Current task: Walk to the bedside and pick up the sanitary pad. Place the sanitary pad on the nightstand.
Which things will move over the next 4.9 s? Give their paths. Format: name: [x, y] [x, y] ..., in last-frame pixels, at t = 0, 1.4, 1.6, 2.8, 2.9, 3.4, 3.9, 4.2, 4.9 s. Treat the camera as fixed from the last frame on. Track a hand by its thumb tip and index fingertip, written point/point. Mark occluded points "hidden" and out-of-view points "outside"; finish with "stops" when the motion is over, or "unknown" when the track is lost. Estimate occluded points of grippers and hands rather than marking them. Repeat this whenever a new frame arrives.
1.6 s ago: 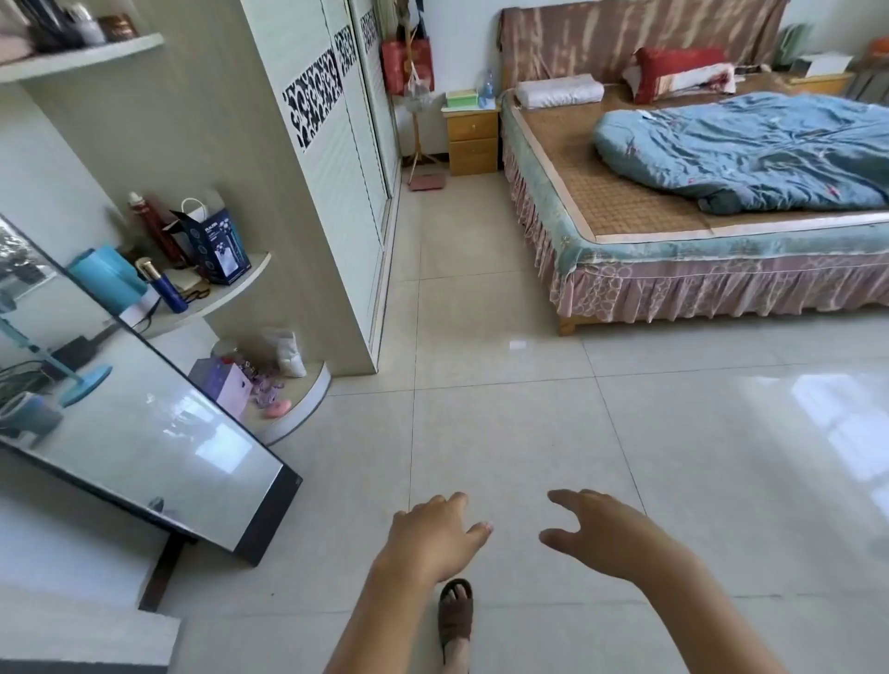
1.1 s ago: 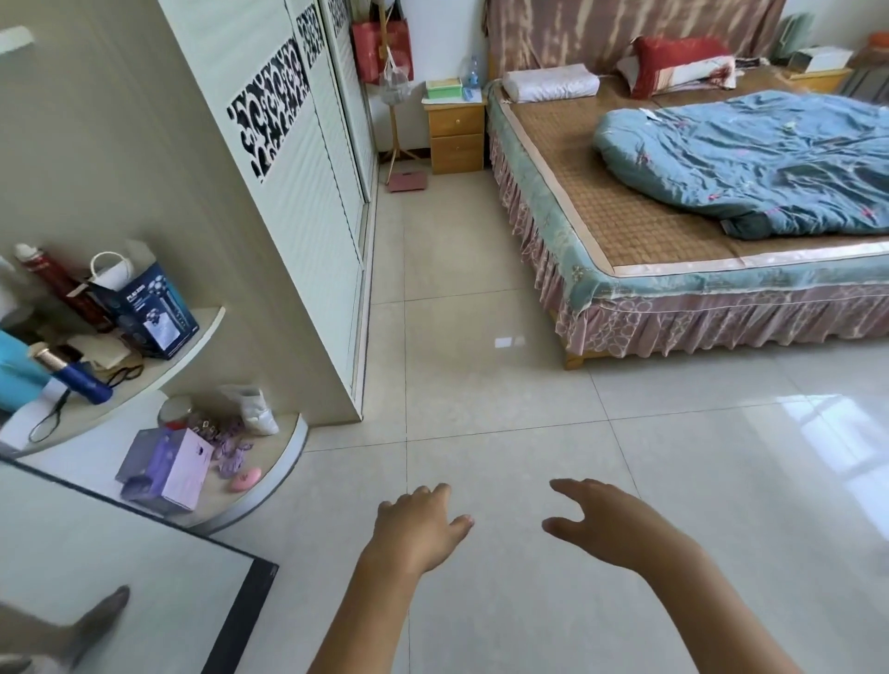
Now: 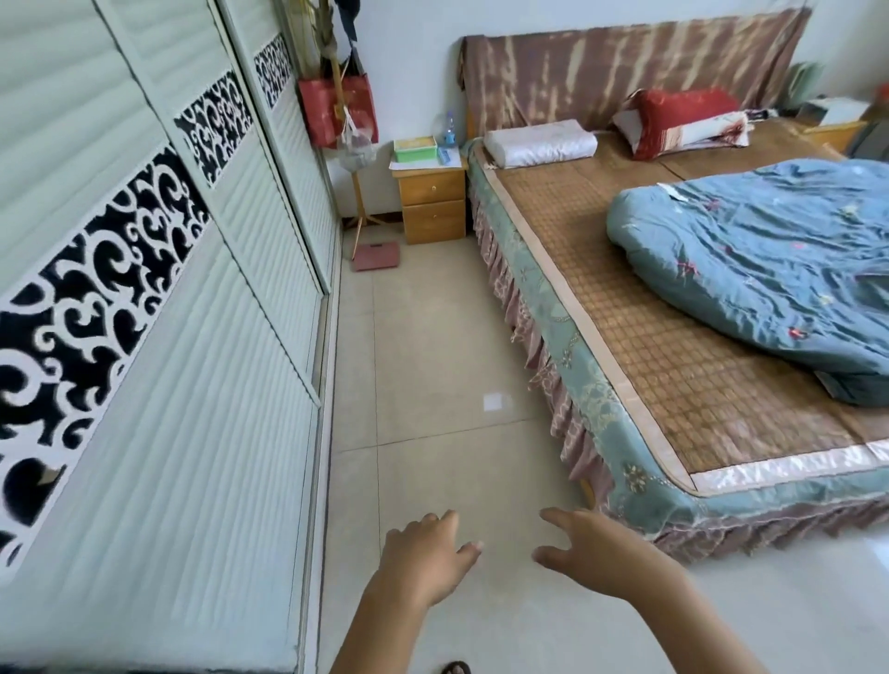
white sanitary pad with floral backing: [671, 192] [671, 192] [671, 192] [671, 192] [671, 192] [671, 192] [664, 202] [663, 193] [623, 139]
left hand: [479, 536]/[454, 520] [458, 191]/[452, 197] [470, 177]/[465, 183] [592, 140]/[593, 146] [604, 149]/[605, 155] [631, 214]/[637, 215] [629, 217]/[638, 215] [633, 212]/[642, 207] [596, 156]/[594, 166]
right hand: [532, 545]/[538, 507] [481, 189]/[489, 194] [492, 175]/[498, 178] [597, 132]/[609, 139] [609, 137]/[621, 144] [661, 187]/[668, 187] [662, 197]/[670, 197] [663, 190]/[666, 188] [626, 138]/[625, 135]

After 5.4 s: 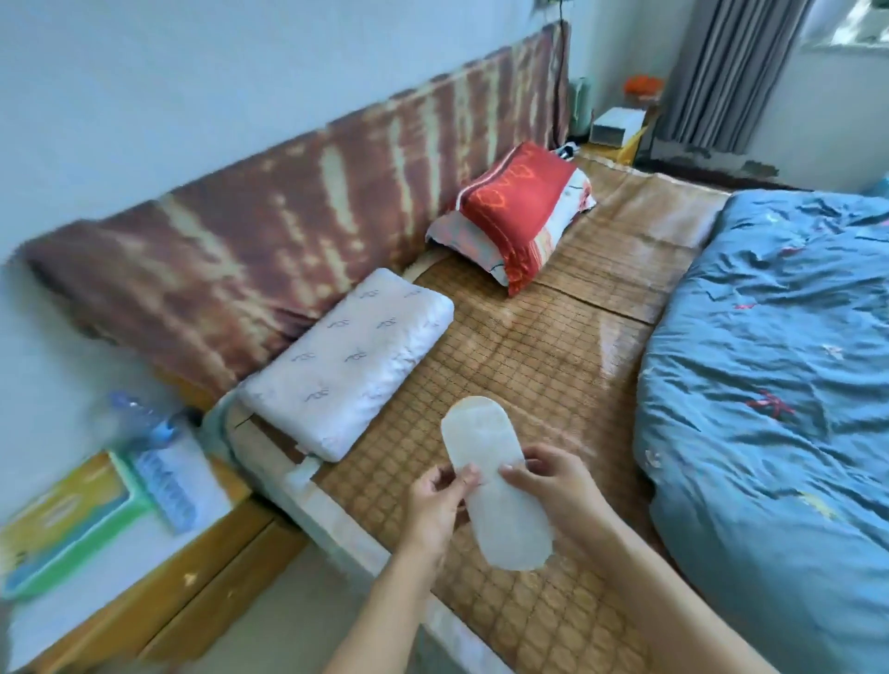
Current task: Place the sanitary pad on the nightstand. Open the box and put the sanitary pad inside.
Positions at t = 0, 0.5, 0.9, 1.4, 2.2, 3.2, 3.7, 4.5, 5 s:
white sanitary pad with floral backing: [495, 484] [161, 664] outside outside [47, 561] [92, 586] stops
yellow illustrated box lid: [62, 518] [62, 518] [62, 518] [62, 518] [62, 518] [62, 518] [64, 515] [3, 506] [84, 483]
left hand: [477, 470]/[475, 474] [125, 662]/[126, 665] outside outside [42, 561]/[37, 563] outside outside [9, 537]/outside [65, 524]/[47, 522]
right hand: [500, 467]/[500, 466] [163, 624]/[161, 640] outside outside [57, 554]/[62, 553] [129, 486]/[137, 479] [125, 470]/[131, 468] [18, 480]/[1, 459] [118, 459]/[133, 433]

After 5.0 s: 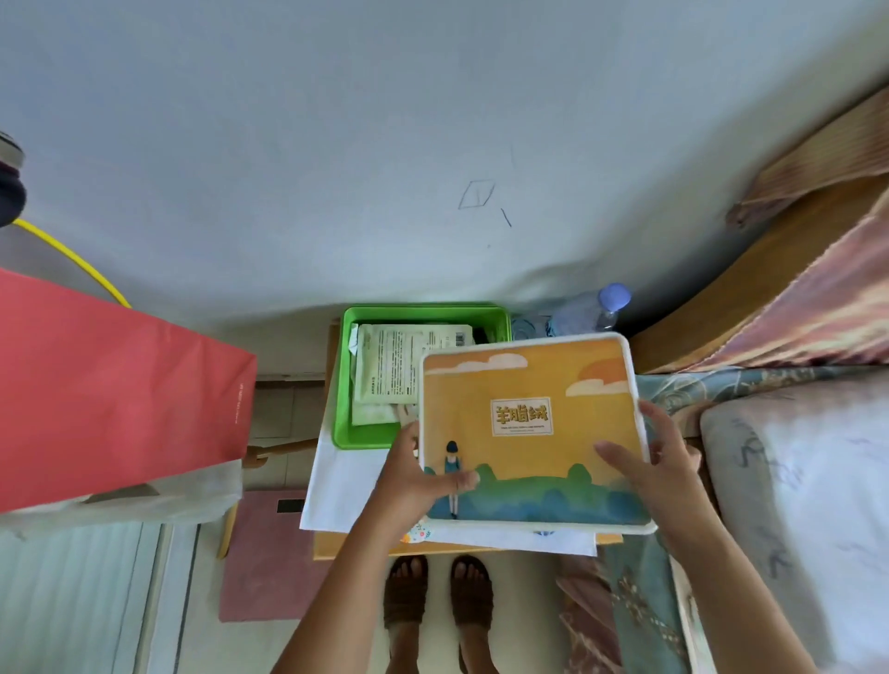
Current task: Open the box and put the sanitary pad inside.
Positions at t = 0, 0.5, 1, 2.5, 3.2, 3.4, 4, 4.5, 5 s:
white sanitary pad with floral backing: [420, 532] [420, 532] [420, 532] [478, 416] [475, 417] [475, 417] hidden hidden hidden
yellow illustrated box lid: [528, 431] [640, 505] [600, 491] [600, 487] [600, 487] [599, 488] [512, 438] [428, 379] [427, 375]
left hand: [480, 481]/[448, 432] [607, 545]/[567, 487] [544, 507]/[513, 474] [469, 412]/[457, 416] [522, 485]/[505, 480] [529, 481]/[522, 484] [427, 434]/[433, 435] [336, 367]/[338, 373] [345, 362]/[342, 379]
right hand: [595, 443]/[624, 404] [679, 511]/[729, 492] [646, 506]/[684, 486] [560, 483]/[561, 466] [573, 489]/[575, 468] [587, 496]/[593, 466] [581, 463]/[620, 426] [517, 402]/[511, 397] [516, 384]/[519, 374]

